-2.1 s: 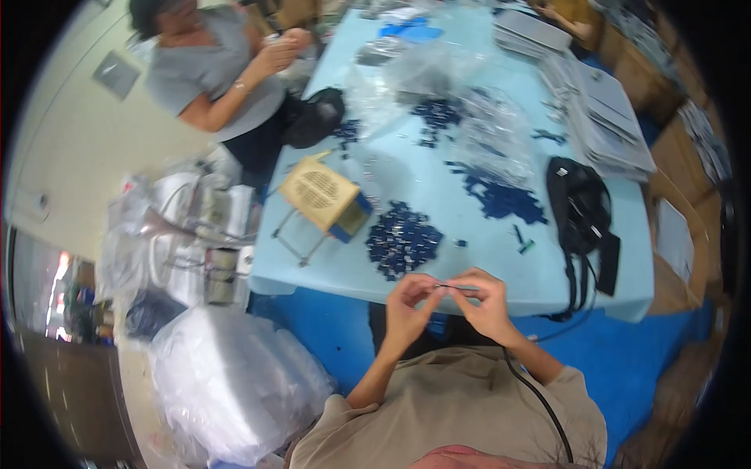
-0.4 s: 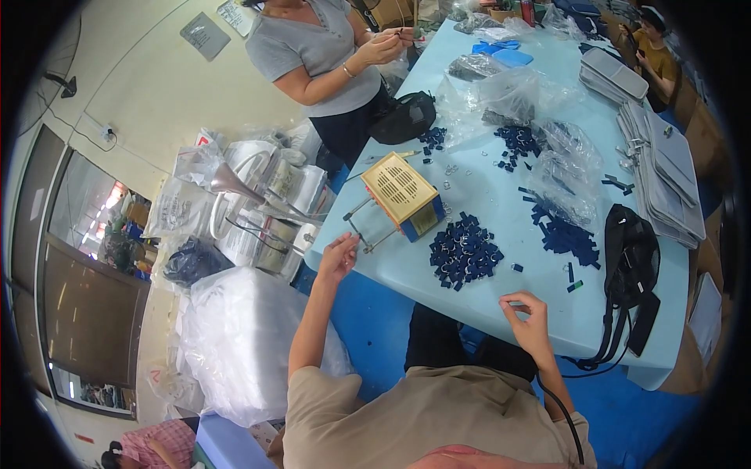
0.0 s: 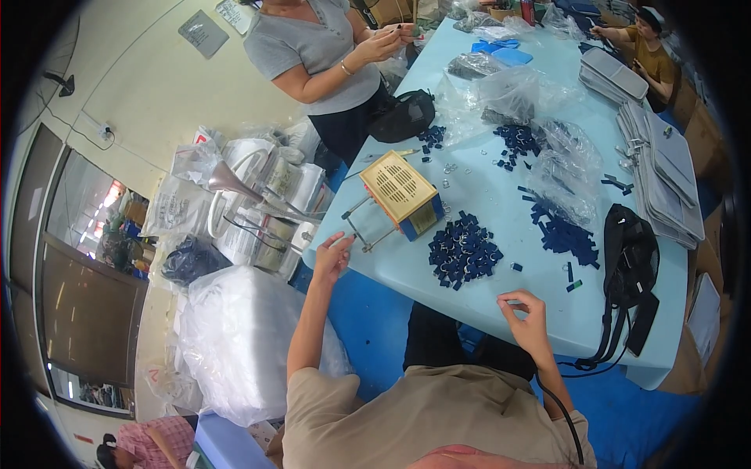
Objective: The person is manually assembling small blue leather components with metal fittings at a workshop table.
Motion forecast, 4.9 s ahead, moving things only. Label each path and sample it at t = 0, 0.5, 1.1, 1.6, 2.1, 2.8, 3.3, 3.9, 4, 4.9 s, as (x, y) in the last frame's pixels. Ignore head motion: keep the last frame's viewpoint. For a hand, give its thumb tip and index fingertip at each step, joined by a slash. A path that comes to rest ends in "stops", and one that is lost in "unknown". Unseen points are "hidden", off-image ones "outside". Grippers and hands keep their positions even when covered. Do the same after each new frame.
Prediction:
blue leather loop with metal ring: (354, 236) (429, 276) (470, 299) hidden hidden hidden hidden hidden hidden hidden
blue leather strip: hidden hidden hidden hidden hidden hidden (577, 250) (544, 272) (539, 272) (501, 290)
left hand: (350, 238)/(343, 233) (424, 278)/(411, 262) (469, 303)/(458, 285) (459, 286)/(455, 275) (474, 169)/(474, 163) (452, 165)/(453, 163) (458, 167)/(458, 163) (493, 175)/(497, 174) (505, 217)/(506, 214) (494, 289)/(497, 281)
right hand: (503, 303)/(501, 299) (469, 293)/(468, 279) (478, 305)/(478, 296) (487, 263)/(488, 256) (556, 259)/(562, 245) (561, 259)/(562, 249) (572, 252)/(570, 250) (550, 274)/(552, 269) (544, 278)/(547, 272) (521, 306)/(512, 296)

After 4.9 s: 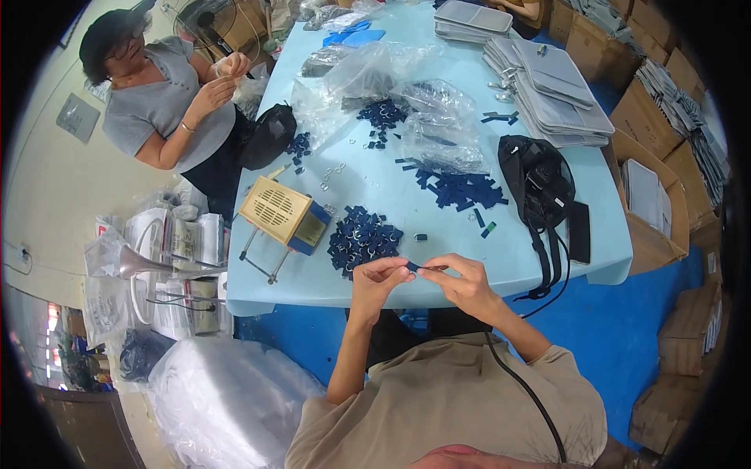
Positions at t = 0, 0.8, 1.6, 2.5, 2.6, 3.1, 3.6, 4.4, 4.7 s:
blue leather strip: (412, 267) (408, 268) (409, 271) (409, 279) (410, 279) (415, 278) (271, 291) (272, 278) (269, 274)
left hand: (405, 269)/(405, 260) (405, 274)/(403, 264) (402, 270)/(409, 272) (407, 284)/(397, 281) (408, 284)/(400, 277) (411, 284)/(411, 275) (270, 294)/(260, 294) (263, 278)/(257, 276) (263, 278)/(257, 275)
right hand: (439, 273)/(424, 270) (434, 275)/(419, 271) (431, 280)/(417, 272) (418, 283)/(412, 277) (417, 284)/(412, 278) (421, 283)/(418, 276) (426, 271)/(426, 270) stops

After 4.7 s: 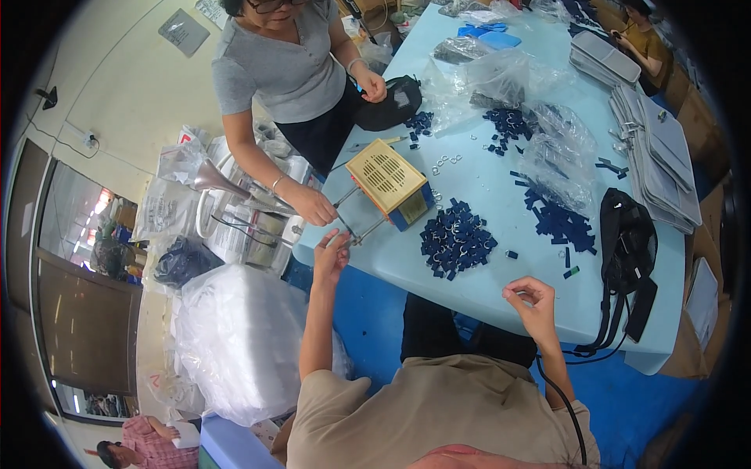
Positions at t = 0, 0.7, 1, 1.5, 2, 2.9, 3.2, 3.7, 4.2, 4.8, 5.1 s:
blue leather strip: (351, 233) (345, 240) (389, 266) (463, 287) (469, 281) hidden hidden hidden hidden hidden hidden
blue leather strip: hidden hidden hidden hidden hidden hidden hidden (513, 253) (496, 269) (491, 272) (489, 275)
small metal ring: hidden hidden hidden hidden hidden hidden hidden (503, 245) (484, 261) (483, 268) (482, 273)
left hand: (345, 235)/(338, 230) (345, 245)/(333, 240) (384, 269)/(365, 257) (461, 292)/(444, 270) (466, 288)/(459, 266) (443, 185)/(444, 185) (453, 179)/(455, 179) (498, 246)/(500, 240) (478, 265)/(481, 257) (479, 276)/(481, 265) (478, 280)/(477, 271)
right hand: (507, 292)/(508, 290) (504, 293)/(504, 290) (483, 287)/(482, 281) (474, 294)/(474, 284) (476, 280)/(479, 266) (560, 235)/(563, 225) (565, 231)/(565, 226) (526, 262)/(524, 253) (507, 278)/(509, 270) (501, 284)/(503, 281) (499, 287)/(500, 279)

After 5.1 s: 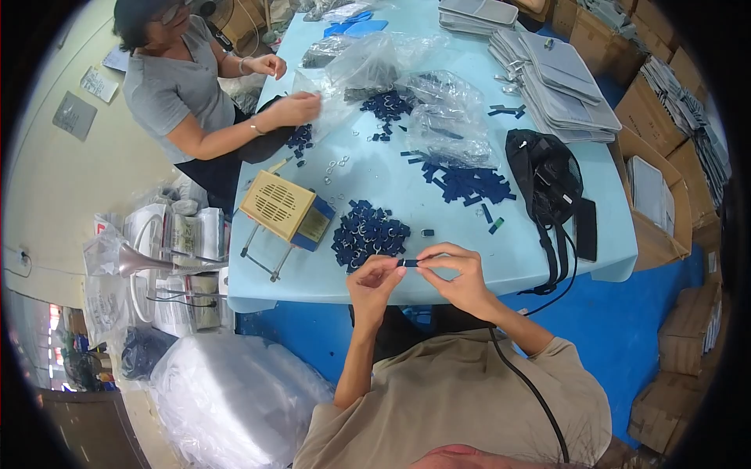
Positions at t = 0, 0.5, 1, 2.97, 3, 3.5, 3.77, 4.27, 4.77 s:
blue leather strip: (410, 263) (404, 269) (417, 274) (264, 267) (264, 267) (264, 266) (264, 269) (315, 284) (392, 283)
small metal ring: (402, 263) (411, 269) hidden hidden hidden hidden hidden hidden (385, 284)
left hand: (401, 271)/(397, 263) (400, 272)/(403, 262) (412, 277)/(406, 267) (263, 270)/(255, 270) (263, 271)/(255, 270) (262, 270)/(254, 271) (262, 273)/(253, 275) (309, 286)/(295, 286) (389, 287)/(375, 285)
right hand: (423, 270)/(421, 263) (419, 275)/(417, 268) (425, 278)/(420, 265) (438, 261)/(437, 258) (439, 261)/(437, 258) (436, 263)/(435, 259) (435, 263)/(434, 259) (405, 276)/(402, 269) (403, 289)/(400, 276)

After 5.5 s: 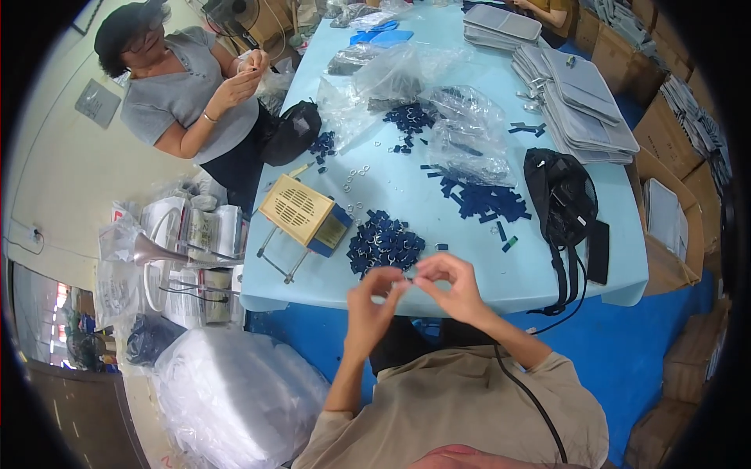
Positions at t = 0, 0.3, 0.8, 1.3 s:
left hand: (405, 279)/(397, 273) (372, 192)/(375, 189) (361, 189)/(364, 190) (365, 193)/(365, 193)
right hand: (418, 279)/(418, 265) (435, 241)/(438, 227) (471, 208)/(466, 198) (465, 211)/(465, 207)

